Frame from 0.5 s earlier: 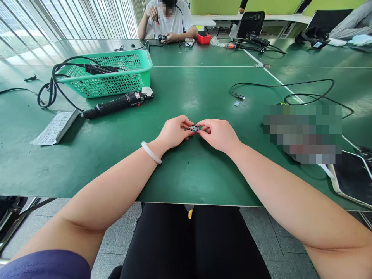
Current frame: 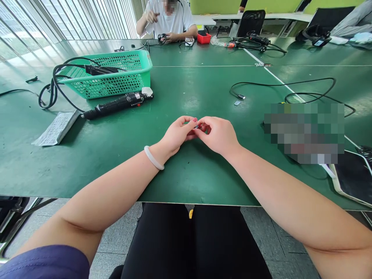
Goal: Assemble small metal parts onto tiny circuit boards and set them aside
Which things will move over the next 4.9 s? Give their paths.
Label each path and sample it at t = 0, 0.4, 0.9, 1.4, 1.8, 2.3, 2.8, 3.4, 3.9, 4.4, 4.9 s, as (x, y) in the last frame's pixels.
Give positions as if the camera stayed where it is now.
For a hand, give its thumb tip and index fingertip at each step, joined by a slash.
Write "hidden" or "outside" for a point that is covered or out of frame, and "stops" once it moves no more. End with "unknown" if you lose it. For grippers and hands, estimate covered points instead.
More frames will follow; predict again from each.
tiny circuit board: (195, 127) (178, 123) (110, 138) (110, 143) (110, 144) (110, 142) (111, 142) (112, 143) (112, 145) hidden hidden
tiny circuit board: hidden hidden hidden hidden hidden hidden hidden hidden (98, 135) (177, 125) (190, 119)
left hand: (197, 120)/(196, 123) (183, 124)/(185, 122) (113, 140)/(116, 137) (113, 145)/(114, 141) (113, 145)/(114, 142) (112, 144)/(112, 139) (109, 144)/(113, 137) (111, 146)/(114, 140) (105, 139)/(106, 135) (183, 124)/(179, 125) (193, 120)/(196, 117)
right hand: (196, 130)/(196, 129) (195, 131)/(198, 129) (200, 127)/(201, 128) (200, 127)/(198, 125) (201, 127)/(198, 124) (201, 126)/(198, 124) (201, 126)/(198, 124) (201, 126)/(198, 124) (201, 127)/(199, 124) (202, 126)/(199, 123) (217, 123)/(213, 124)

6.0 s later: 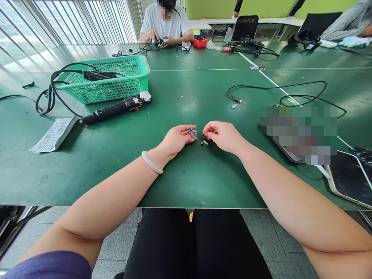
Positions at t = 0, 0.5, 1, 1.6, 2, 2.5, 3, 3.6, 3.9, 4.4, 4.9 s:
right hand: (207, 135)/(203, 137) (201, 132)/(198, 132) (200, 131)/(199, 132) (202, 130)/(199, 131) (201, 130)/(199, 130) (201, 129)/(199, 130) (197, 129)/(197, 129) (197, 131)/(196, 133) (204, 140)/(204, 138) (206, 137)/(204, 140) (203, 128)/(201, 129)

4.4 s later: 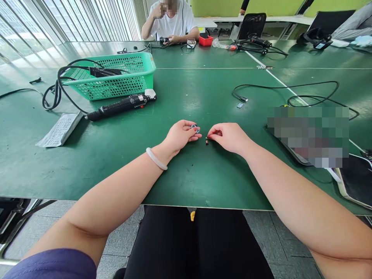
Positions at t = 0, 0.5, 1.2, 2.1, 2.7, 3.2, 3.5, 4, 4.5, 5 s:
tiny circuit board: (195, 128) (202, 132) (200, 126) (197, 132) (199, 134) (200, 133) (198, 128) (198, 129) (202, 130) (203, 130)
small copper and black part: (206, 143) (206, 143) (206, 143) (206, 143) (206, 143) (206, 143) (206, 143) (205, 145) (207, 129) (205, 128)
left hand: (197, 128)/(196, 126) (205, 136)/(204, 129) (201, 130)/(199, 124) (198, 138)/(199, 129) (203, 138)/(201, 132) (205, 136)/(202, 131) (199, 128)/(200, 125) (201, 133)/(197, 127) (206, 133)/(200, 129) (204, 128)/(201, 129)
right hand: (211, 136)/(209, 139) (209, 126)/(207, 127) (214, 124)/(207, 122) (208, 137)/(206, 142) (209, 130)/(205, 135) (209, 126)/(199, 129) (211, 139)/(209, 136) (207, 143)/(206, 147) (205, 128)/(208, 129) (204, 127)/(207, 129)

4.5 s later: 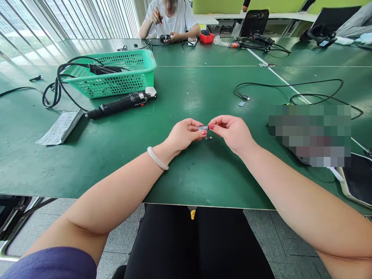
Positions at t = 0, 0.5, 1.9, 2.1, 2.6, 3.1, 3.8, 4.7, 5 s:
small silver metal clip: (209, 138) (209, 138) (209, 138) (209, 138) (203, 139) (208, 140) (212, 127) hidden hidden
right hand: (207, 126)/(209, 128) (206, 126)/(209, 127) (212, 125)/(206, 122) (212, 139)/(210, 137) (207, 138)/(207, 140) (217, 131)/(214, 136) (214, 128)/(209, 127) (208, 127)/(207, 127) (207, 127)/(207, 127)

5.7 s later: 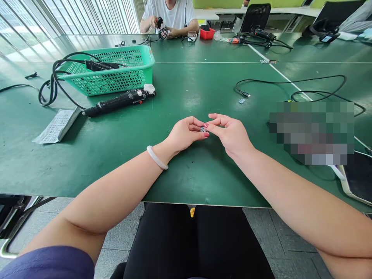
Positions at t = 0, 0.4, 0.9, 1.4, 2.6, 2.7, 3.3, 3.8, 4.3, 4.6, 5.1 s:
tiny circuit board: (204, 129) (205, 127) (204, 129) (204, 128) (197, 127) (197, 126) (196, 125) (197, 125) (200, 124) (194, 125) (134, 129)
left hand: (210, 136)/(203, 128) (210, 135)/(202, 127) (210, 136)/(203, 127) (211, 135)/(203, 127) (200, 133)/(197, 125) (198, 133)/(196, 125) (198, 132)/(195, 124) (198, 132)/(195, 124) (202, 120)/(201, 120) (200, 124)/(200, 123) (152, 131)/(149, 127)
right hand: (204, 125)/(206, 126) (207, 121)/(207, 120) (206, 126)/(205, 123) (205, 126)/(205, 123) (203, 130)/(198, 127) (202, 129)/(197, 126) (201, 129)/(197, 125) (202, 129)/(197, 126) (201, 127)/(199, 125) (199, 129)/(198, 129) (200, 126)/(201, 123)

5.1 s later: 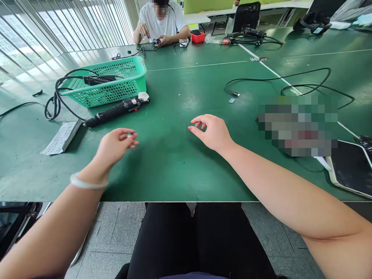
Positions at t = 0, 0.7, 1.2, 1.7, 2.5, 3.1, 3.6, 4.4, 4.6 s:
tiny circuit board: (129, 136) (102, 156) (102, 156) hidden hidden hidden hidden hidden hidden
tiny circuit board: hidden hidden hidden (106, 144) (180, 125) (187, 128) (193, 128) stops
left hand: (146, 136)/(142, 133) (100, 156)/(100, 154) (100, 157)/(103, 153) (120, 143)/(117, 140) (183, 124)/(184, 120) (190, 133)/(190, 125) (196, 134)/(198, 124) (195, 131)/(199, 124) (195, 130)/(197, 122)
right hand: (189, 128)/(191, 125) (194, 124)/(194, 124) (195, 124)/(194, 124) (196, 125)/(194, 126) (210, 131)/(200, 130) (197, 129)/(197, 127) (192, 126)/(197, 124) (195, 126)/(195, 127) (193, 128)/(193, 127)

